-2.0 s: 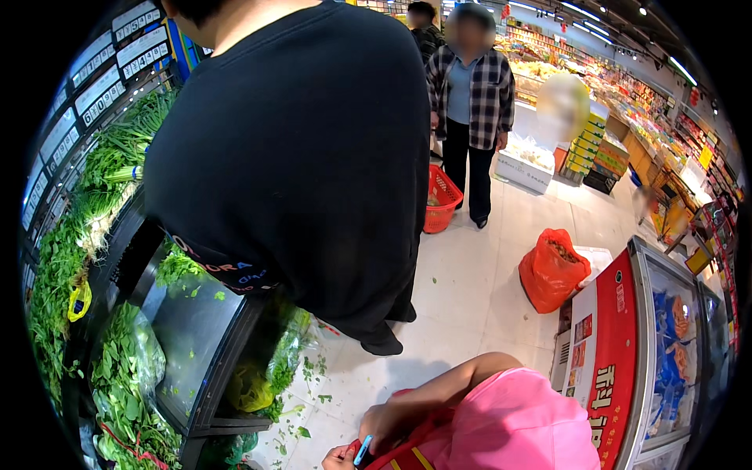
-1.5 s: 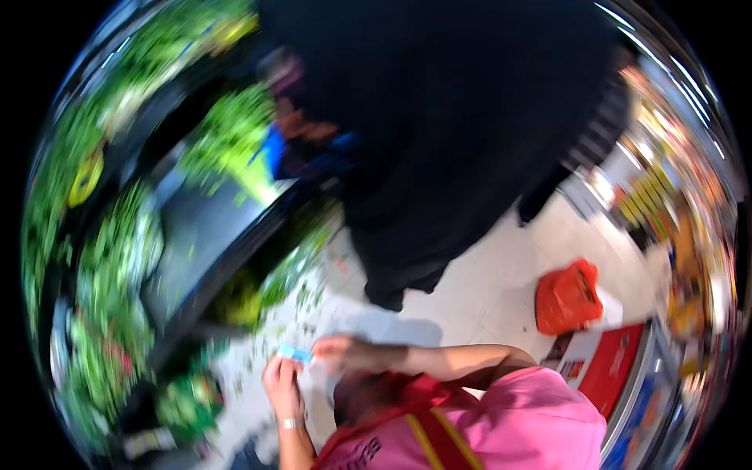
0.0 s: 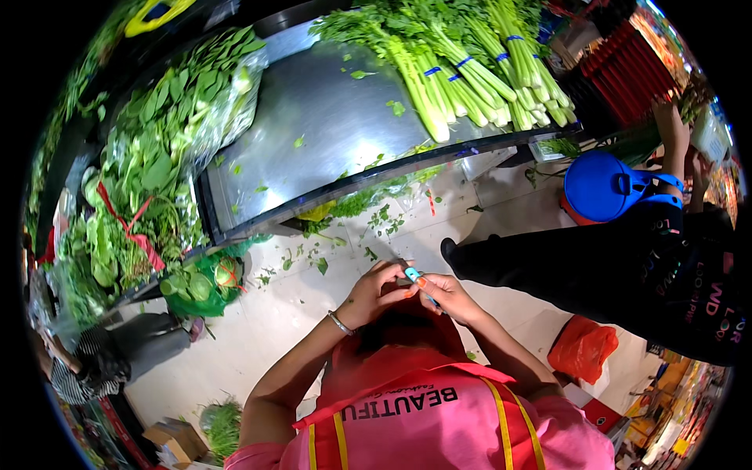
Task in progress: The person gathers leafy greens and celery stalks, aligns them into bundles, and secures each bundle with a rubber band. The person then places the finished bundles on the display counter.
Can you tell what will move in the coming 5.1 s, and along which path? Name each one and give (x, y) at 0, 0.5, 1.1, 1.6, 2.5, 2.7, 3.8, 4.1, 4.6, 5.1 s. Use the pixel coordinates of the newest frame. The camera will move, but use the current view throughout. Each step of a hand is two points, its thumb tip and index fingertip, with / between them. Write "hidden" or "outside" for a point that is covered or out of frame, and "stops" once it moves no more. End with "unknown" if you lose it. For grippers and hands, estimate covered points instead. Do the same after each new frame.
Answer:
turquoise utility knife: (417, 280) (469, 239) (406, 199) (377, 216) (364, 199) (380, 201) (411, 194) (428, 186) (446, 170) (437, 186)
clear plastic celery bag: (394, 190) (394, 190) (394, 190) (395, 168) (398, 173) (401, 173) (412, 158) (425, 165) (434, 169) (442, 167)
left hand: (403, 294)/(406, 275) (391, 244)/(389, 242) (356, 189)/(359, 183) (361, 177)/(369, 172) (373, 183)/(375, 182) (371, 182)/(372, 182) (407, 184)/(408, 182) (410, 169)/(408, 168) (422, 167)/(418, 167) (419, 166)/(414, 165)
right hand: (423, 280)/(413, 294) (466, 231)/(462, 231) (402, 188)/(399, 188) (376, 194)/(375, 194) (365, 199)/(365, 199) (379, 202)/(379, 200) (411, 196)/(407, 197) (432, 183)/(430, 181) (445, 171)/(442, 170) (436, 188)/(435, 188)

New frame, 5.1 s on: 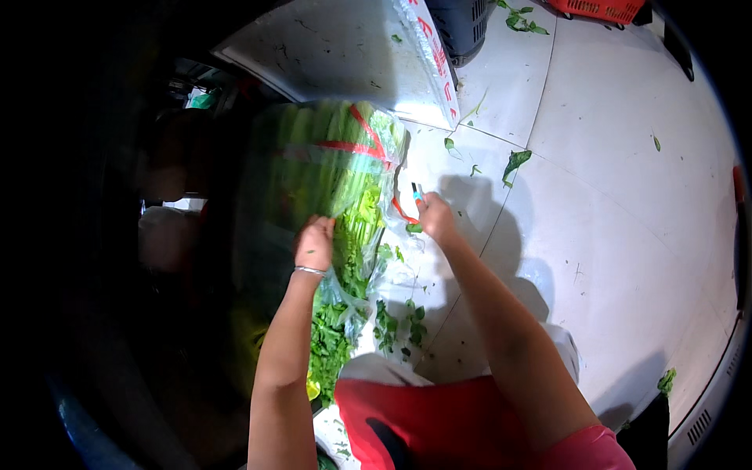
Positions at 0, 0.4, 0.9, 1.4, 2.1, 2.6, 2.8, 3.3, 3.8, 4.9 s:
turquoise utility knife: (418, 196) (415, 197) (395, 178) (402, 157) (448, 164) (410, 191) (421, 227) (407, 178) (395, 176) (411, 178)
large celery bundle: (355, 217) (355, 217) (355, 217) (355, 217) (355, 217) (355, 217) (366, 219) (368, 223) (374, 214) (367, 208)
clear plastic celery bag: (317, 206) (331, 196) (336, 196) (316, 197) (319, 187) (312, 199) (315, 206) (314, 210) (316, 210) (315, 204)
red plastic tie strap: (362, 149) (362, 149) (385, 151) (373, 151) (382, 158) (378, 155) (387, 179) stops
left hand: (333, 220)/(327, 228) (385, 170)/(395, 152) (374, 146)/(362, 141) (339, 131)/(343, 129) (386, 176)/(382, 173) (403, 206)/(405, 205) (414, 243)/(416, 238) (366, 138)/(358, 143) (362, 111)/(346, 93) (362, 142)/(361, 128)
right hand: (417, 203)/(419, 203) (413, 196)/(412, 198) (400, 182)/(400, 176) (387, 166)/(401, 151) (437, 174)/(438, 161) (402, 198)/(402, 203) (416, 228)/(414, 229) (393, 188)/(404, 179) (389, 184)/(400, 169) (398, 188)/(407, 175)

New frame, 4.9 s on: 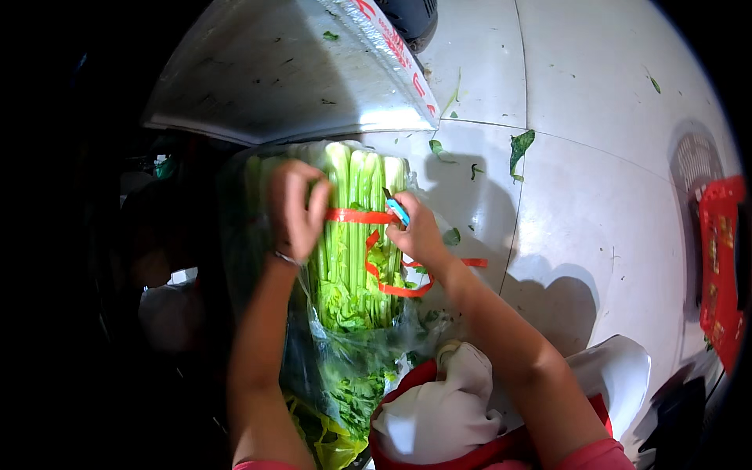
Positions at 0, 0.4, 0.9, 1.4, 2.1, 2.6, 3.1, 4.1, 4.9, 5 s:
turquoise utility knife: (397, 209) (399, 208) (408, 260) (433, 279) (432, 189) (403, 161) (429, 272) (441, 293) (417, 364) (449, 341)
large celery bundle: (358, 253) (362, 274) (375, 293) (390, 300) (386, 291) (386, 291) (382, 292) (385, 284) (406, 322) (423, 333)
clear plastic celery bag: (296, 276) (290, 277) (290, 277) (315, 301) (316, 286) (313, 289) (319, 301) (313, 280) (311, 307) (311, 307)
red plastic tie strap: (364, 216) (383, 219) (397, 268) (392, 280) (390, 282) (390, 282) (386, 275) (387, 279) (381, 327) (418, 313)
left hand: (325, 189)/(316, 172) (381, 226)/(373, 206) (395, 276)/(389, 255) (410, 204)/(406, 183) (399, 190)/(402, 182) (372, 160)/(372, 158) (347, 166)/(346, 164) (337, 168)/(335, 168) (453, 380)/(456, 378) (455, 365)/(458, 363)
right hand: (387, 226)/(391, 207) (389, 227)/(394, 212) (399, 275)/(403, 266) (427, 277)/(431, 269) (423, 203)/(430, 196) (406, 170)/(410, 165) (419, 270)/(428, 268) (426, 296)/(433, 297) (418, 358)/(428, 360) (446, 341)/(453, 345)

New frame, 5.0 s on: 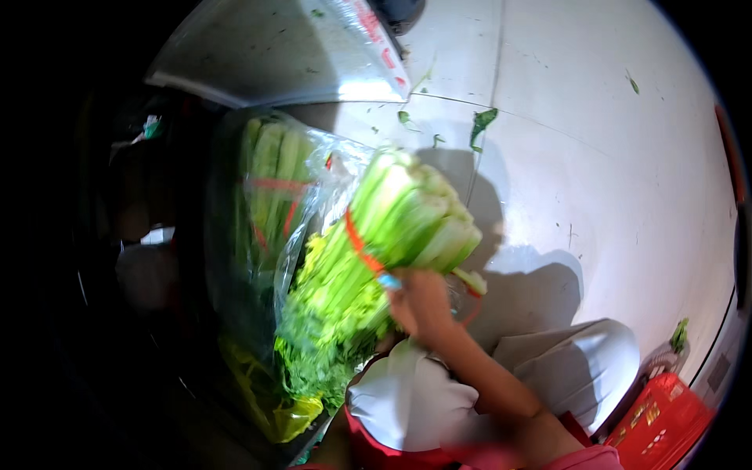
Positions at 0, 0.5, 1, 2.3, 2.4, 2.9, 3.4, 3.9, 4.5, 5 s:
turquoise utility knife: (390, 282) (400, 256) (450, 432) hidden hidden hidden hidden hidden hidden hidden
large celery bundle: (364, 268) (362, 270) (405, 356) hidden hidden hidden hidden hidden hidden hidden
red plastic tie strap: (362, 249) (375, 229) (425, 356) hidden hidden hidden hidden hidden hidden hidden
left hand: (406, 332)/(409, 331) (378, 355)/(384, 352) outside unknown
right hand: (386, 281)/(394, 287) (395, 264)/(405, 271) (418, 419)/(426, 435) unknown

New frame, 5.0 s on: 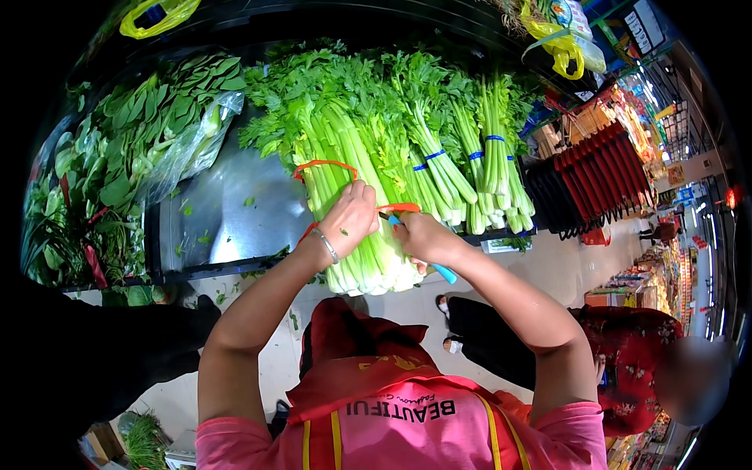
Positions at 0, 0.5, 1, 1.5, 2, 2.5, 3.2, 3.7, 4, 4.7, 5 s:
turquoise utility knife: (421, 248) (396, 225) (397, 225) (426, 228) (423, 305) (414, 376) (417, 413) (408, 431) (384, 444) hidden hidden
red plastic tie strap: (390, 208) (391, 209) (390, 209) (277, 235) (222, 238) stops
left hand: (370, 216)/(367, 205) (372, 212)/(367, 204) (370, 213)/(364, 204) (268, 204)/(264, 201) (312, 307)/(312, 298) (406, 371)/(408, 372) (374, 418)/(373, 402) (384, 422)/(378, 412) (371, 421)/(368, 418) (353, 434)/(349, 427) (295, 409)/(289, 400)
right hand: (396, 227)/(402, 238) (405, 225)/(409, 228) (398, 228)/(407, 232) (429, 209)/(412, 206) (428, 279)/(410, 294) (417, 382)/(415, 380) (418, 410)/(404, 413) (413, 430)/(405, 428) (393, 448)/(385, 444) (373, 422)/(379, 418) (381, 373)/(379, 370)

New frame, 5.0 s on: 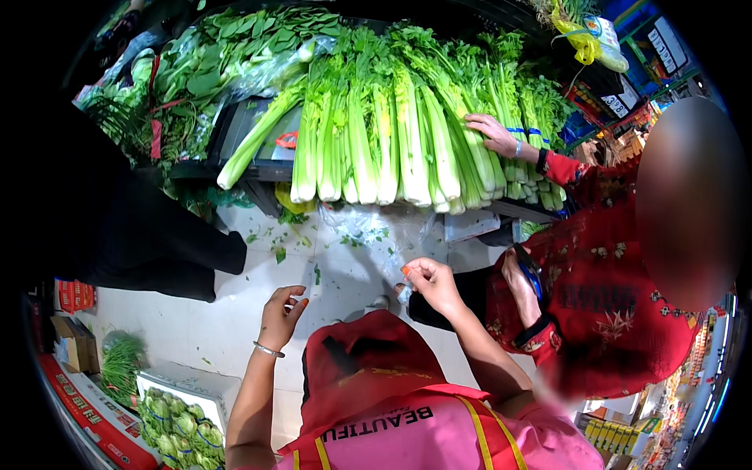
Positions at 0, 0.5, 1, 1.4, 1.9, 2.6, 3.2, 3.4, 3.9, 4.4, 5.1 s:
blue tape roll: hidden hidden hidden (351, 305) (359, 254) (379, 265) (430, 233) (445, 235) (476, 279) (495, 235) (485, 226)
left hand: (305, 303)/(303, 291) (352, 297)/(350, 293) (342, 294)/(339, 291) (320, 292)/(326, 287) (332, 249)/(344, 231) (366, 260)/(367, 261) (408, 235)/(415, 209) (424, 219)/(428, 209) (476, 228)/(481, 225) (497, 218)/(508, 211) (248, 188)/(231, 171)
right hand: (406, 274)/(404, 274) (406, 282)/(397, 283) (360, 320)/(359, 314) (369, 315)/(368, 310) (404, 240)/(384, 243) (397, 240)/(403, 210) (461, 235)/(437, 248) (469, 234)/(445, 235) (477, 255)/(471, 223) (496, 236)/(482, 223) (484, 221)/(477, 219)

